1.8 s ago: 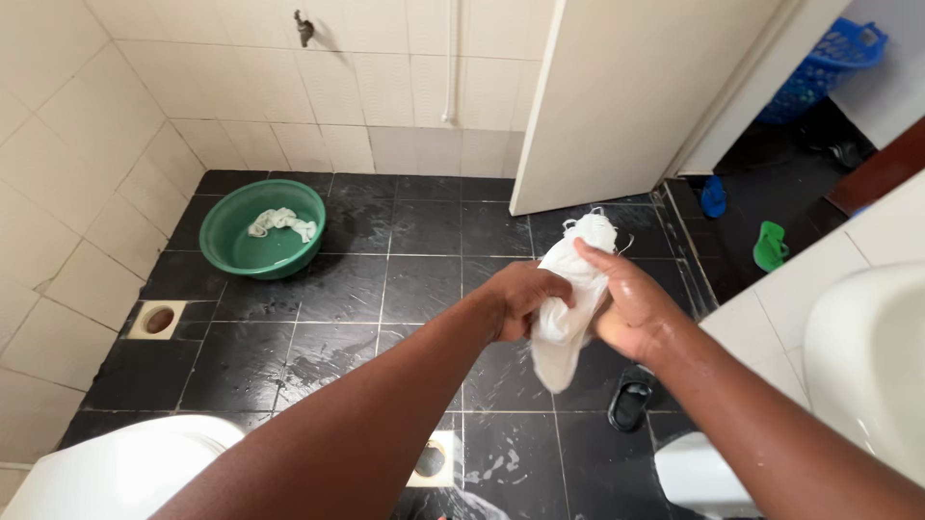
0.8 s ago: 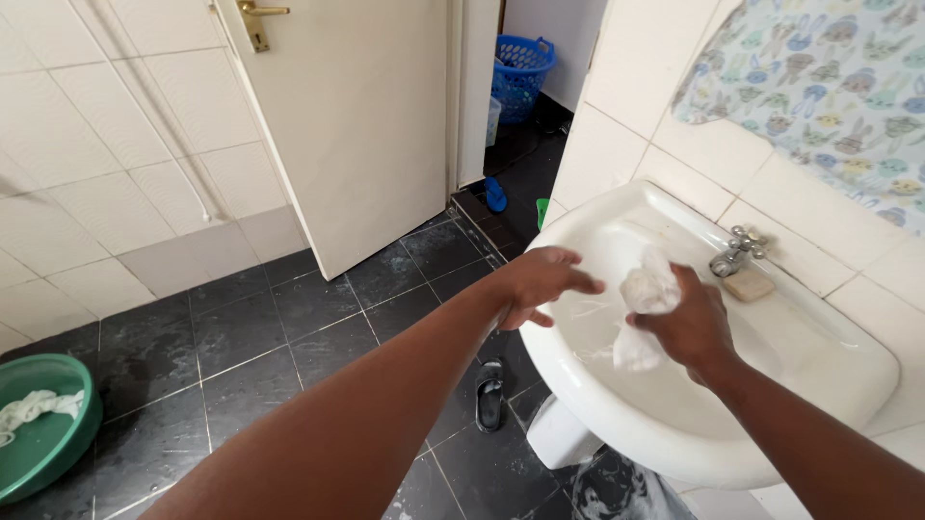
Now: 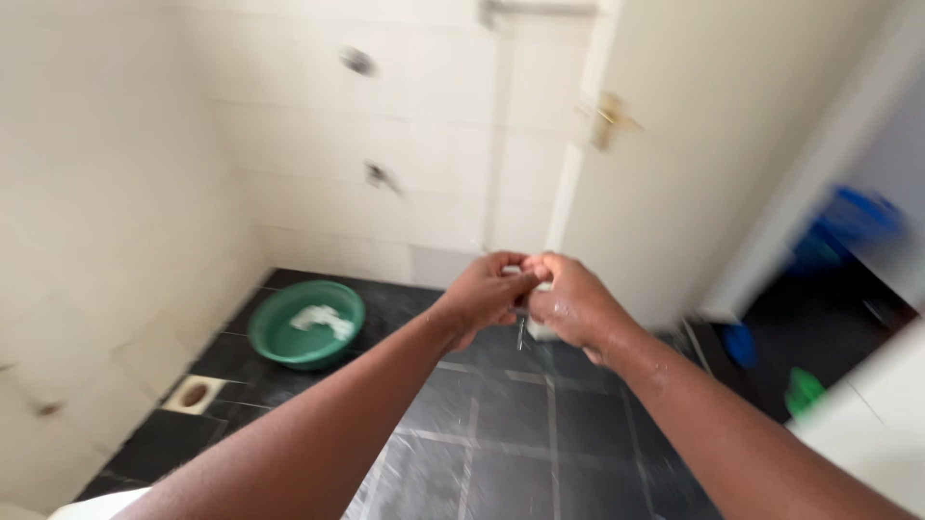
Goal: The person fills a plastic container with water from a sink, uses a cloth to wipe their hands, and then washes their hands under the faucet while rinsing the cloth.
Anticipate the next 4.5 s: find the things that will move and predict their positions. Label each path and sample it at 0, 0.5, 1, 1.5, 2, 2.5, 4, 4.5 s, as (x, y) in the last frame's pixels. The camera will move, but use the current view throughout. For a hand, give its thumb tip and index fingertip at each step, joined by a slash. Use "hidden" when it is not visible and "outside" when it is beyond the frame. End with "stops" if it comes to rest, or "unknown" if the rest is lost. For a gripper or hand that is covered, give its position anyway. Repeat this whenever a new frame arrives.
left hand: (548, 268)/(536, 267) (141, 220)/(181, 234) outside/(6, 160) outside outside outside outside unknown
right hand: (524, 296)/(518, 270) (160, 248)/(158, 237) outside outside outside outside outside outside

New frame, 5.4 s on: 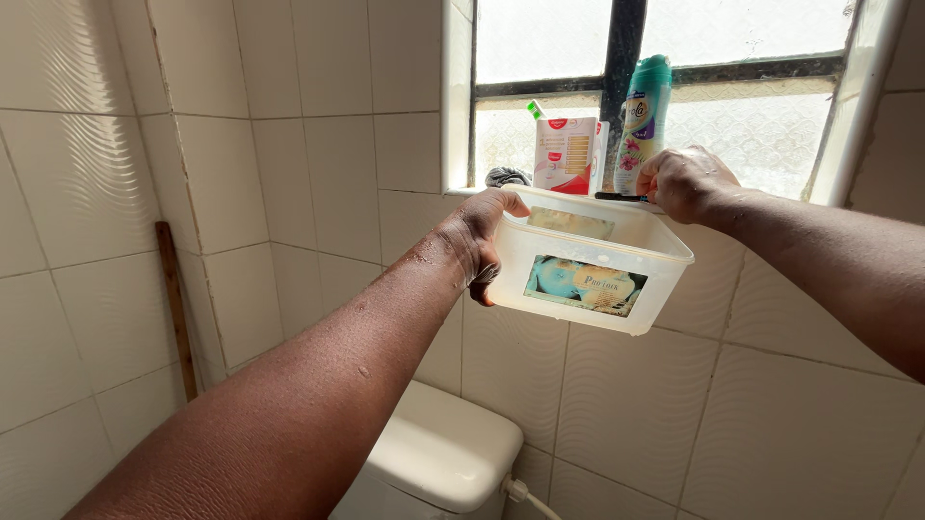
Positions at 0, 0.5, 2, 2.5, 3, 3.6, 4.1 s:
translucent plastic container: (584, 263) (582, 290) hidden hidden hidden hidden hidden
thin black toothbrush: (627, 198) (755, 219) hidden hidden hidden hidden hidden
left hand: (528, 208)/(531, 220) (519, 238)/(512, 262) unknown
right hand: (652, 199)/(645, 190) (603, 189)/(606, 185) unknown

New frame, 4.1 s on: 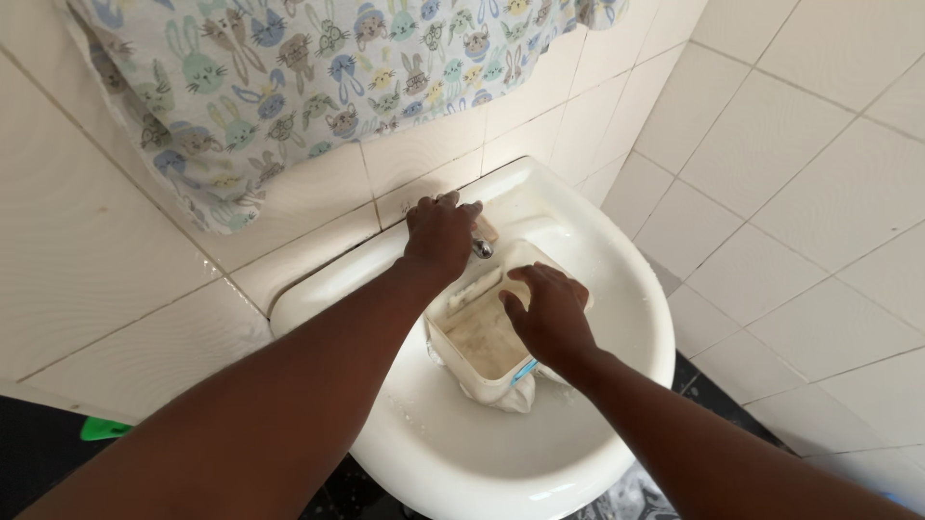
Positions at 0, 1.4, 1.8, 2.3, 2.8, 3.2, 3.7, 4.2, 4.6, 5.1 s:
left hand: (471, 224)/(478, 206) (488, 217)/(449, 213) (491, 238)/(455, 187) (479, 223)/(467, 231) (491, 273)/(476, 287) (492, 295)/(521, 279) (491, 311)/(514, 263) (479, 305)/(496, 261) (455, 308)/(469, 269) (437, 363)/(475, 289)
right hand: (505, 300)/(512, 277) (507, 293)/(510, 299) (507, 292)/(510, 298) (510, 293)/(512, 300) (511, 296)/(511, 303) (502, 301)/(519, 286) (495, 317)/(521, 273) (502, 308)/(521, 282) (522, 297)/(584, 288) (464, 381)/(522, 309)

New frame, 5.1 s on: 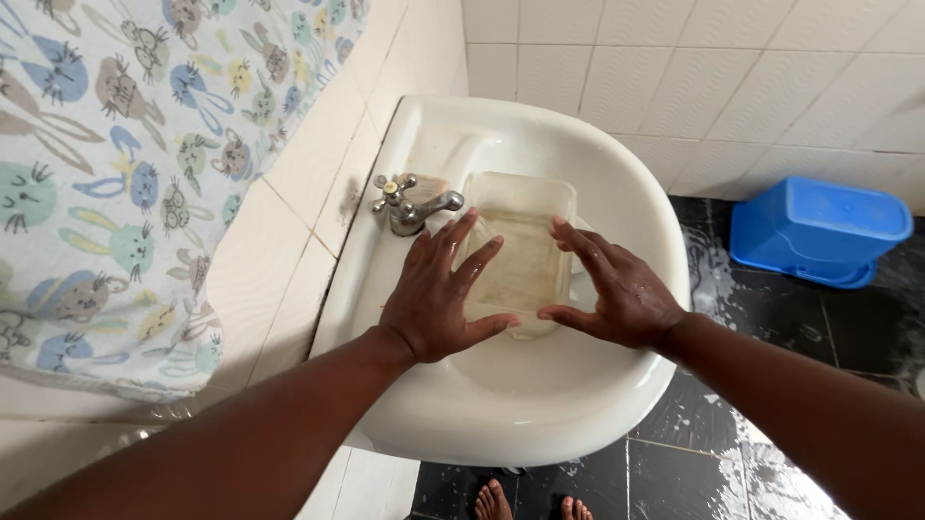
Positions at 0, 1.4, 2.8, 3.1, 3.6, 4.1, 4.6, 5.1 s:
left hand: (512, 325)/(498, 235) (509, 333)/(480, 288) (508, 333)/(504, 268) (510, 340)/(519, 264) stops
right hand: (546, 321)/(557, 221) (567, 336)/(560, 258) (555, 338)/(565, 242) (554, 345)/(550, 258) unknown

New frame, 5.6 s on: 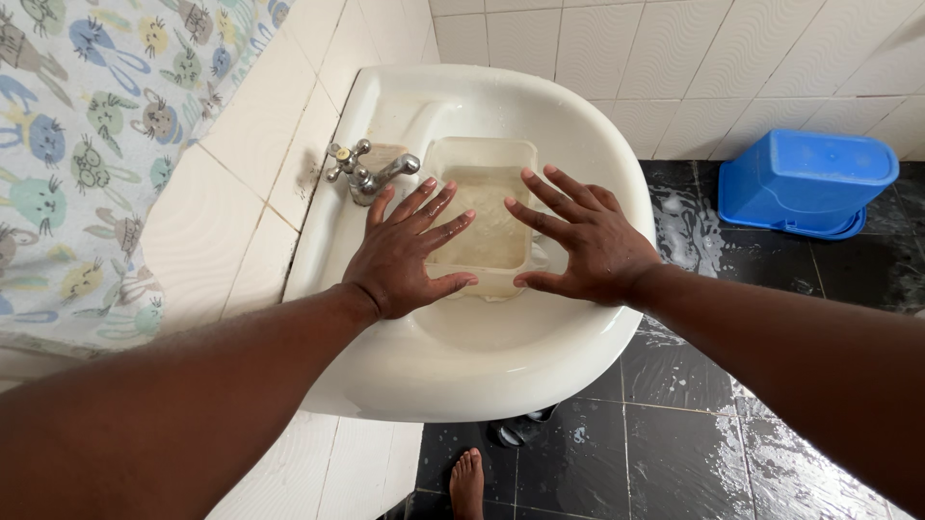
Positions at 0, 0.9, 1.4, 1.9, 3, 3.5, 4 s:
left hand: (472, 284)/(472, 214) (469, 286)/(465, 219) (473, 289)/(478, 211) (469, 285)/(452, 235) (475, 278)/(446, 211) stops
right hand: (519, 287)/(506, 204) (521, 285)/(519, 212) (520, 291)/(513, 198) (521, 287)/(523, 191) (524, 287)/(535, 184) (519, 288)/(528, 186) (521, 292)/(531, 191)

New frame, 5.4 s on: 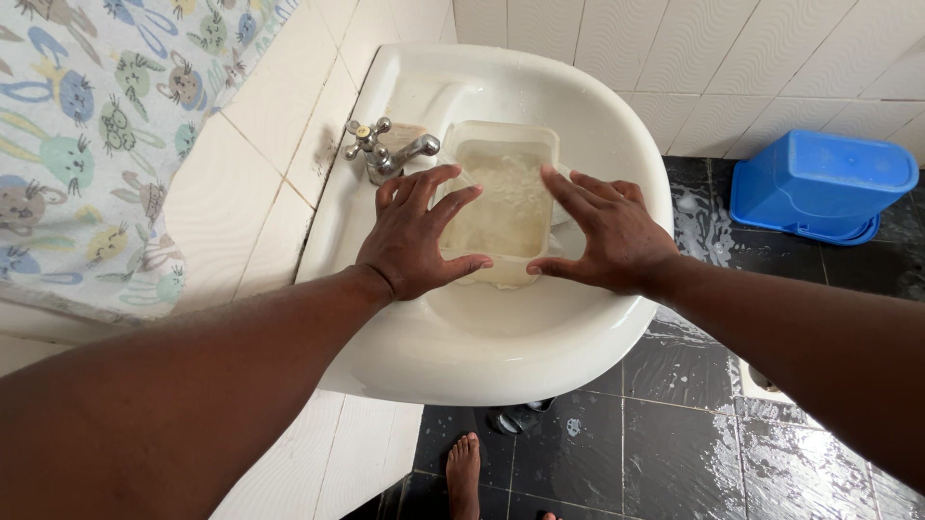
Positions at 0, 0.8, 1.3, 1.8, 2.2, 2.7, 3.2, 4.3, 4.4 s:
left hand: (486, 268)/(476, 192) (486, 268)/(471, 195) (483, 267)/(467, 193) (484, 269)/(469, 194) (483, 271)/(467, 194) (482, 270)/(467, 194) (483, 271)/(468, 195) (474, 268)/(457, 195) (472, 268)/(456, 196)

